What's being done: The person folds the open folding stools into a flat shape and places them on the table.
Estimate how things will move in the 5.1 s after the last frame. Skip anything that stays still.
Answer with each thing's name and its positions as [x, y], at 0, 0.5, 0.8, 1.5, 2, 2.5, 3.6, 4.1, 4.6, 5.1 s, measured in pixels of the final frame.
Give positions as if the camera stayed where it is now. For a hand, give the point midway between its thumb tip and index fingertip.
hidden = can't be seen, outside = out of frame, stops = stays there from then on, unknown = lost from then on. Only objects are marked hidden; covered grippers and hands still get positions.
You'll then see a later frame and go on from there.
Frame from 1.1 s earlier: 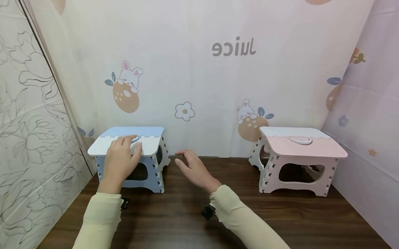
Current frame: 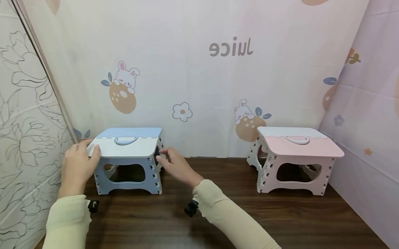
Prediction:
blue and white folding stool: [126, 158] [126, 158] [126, 159] [126, 159] [126, 158] [126, 158] [126, 159] [129, 159] [132, 159] [135, 160]
left hand: [98, 144] [93, 145] [93, 149] [96, 148] [96, 147] [96, 148] [98, 147] [101, 147] [104, 147] [107, 147]
right hand: [163, 154] [161, 152] [159, 152] [156, 150] [156, 148] [156, 148] [157, 147] [161, 147] [164, 147] [166, 148]

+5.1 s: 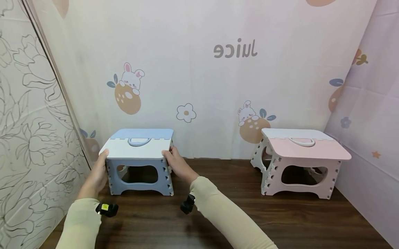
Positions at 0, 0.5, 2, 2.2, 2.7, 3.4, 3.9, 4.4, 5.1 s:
blue and white folding stool: [139, 160] [141, 160] [153, 161] [155, 161] [160, 161] [167, 161] [170, 161] [174, 161] [177, 161]
left hand: [112, 147] [114, 147] [128, 147] [129, 148] [135, 148] [143, 149] [145, 149] [149, 149] [152, 149]
right hand: [170, 148] [173, 148] [185, 149] [187, 149] [193, 150] [199, 150] [203, 150] [207, 150] [211, 150]

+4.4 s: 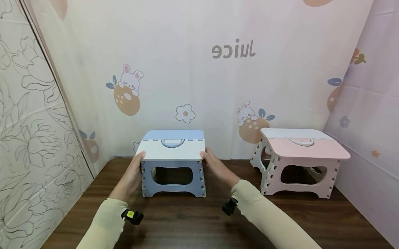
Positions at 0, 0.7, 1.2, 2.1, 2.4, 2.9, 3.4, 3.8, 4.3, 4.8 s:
blue and white folding stool: [173, 161] [176, 162] [179, 161] [184, 162] [186, 162] [189, 162] [192, 162] [194, 163] [197, 163] [200, 163]
left hand: [148, 150] [151, 150] [154, 150] [160, 150] [162, 151] [165, 151] [169, 151] [172, 151] [174, 151] [177, 151]
right hand: [206, 150] [210, 150] [213, 150] [218, 150] [220, 151] [223, 150] [228, 149] [230, 150] [233, 150] [236, 150]

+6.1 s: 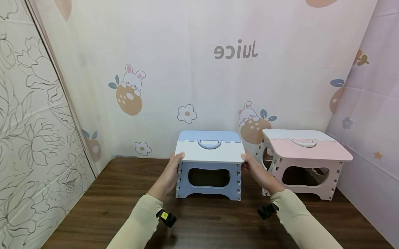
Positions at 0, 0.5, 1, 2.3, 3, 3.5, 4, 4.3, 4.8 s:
left hand: [187, 151] [188, 151] [189, 151] [188, 153] [190, 170] [190, 175] [191, 178] stops
right hand: [246, 151] [248, 151] [248, 151] [249, 155] [247, 168] [247, 174] [243, 179] stops

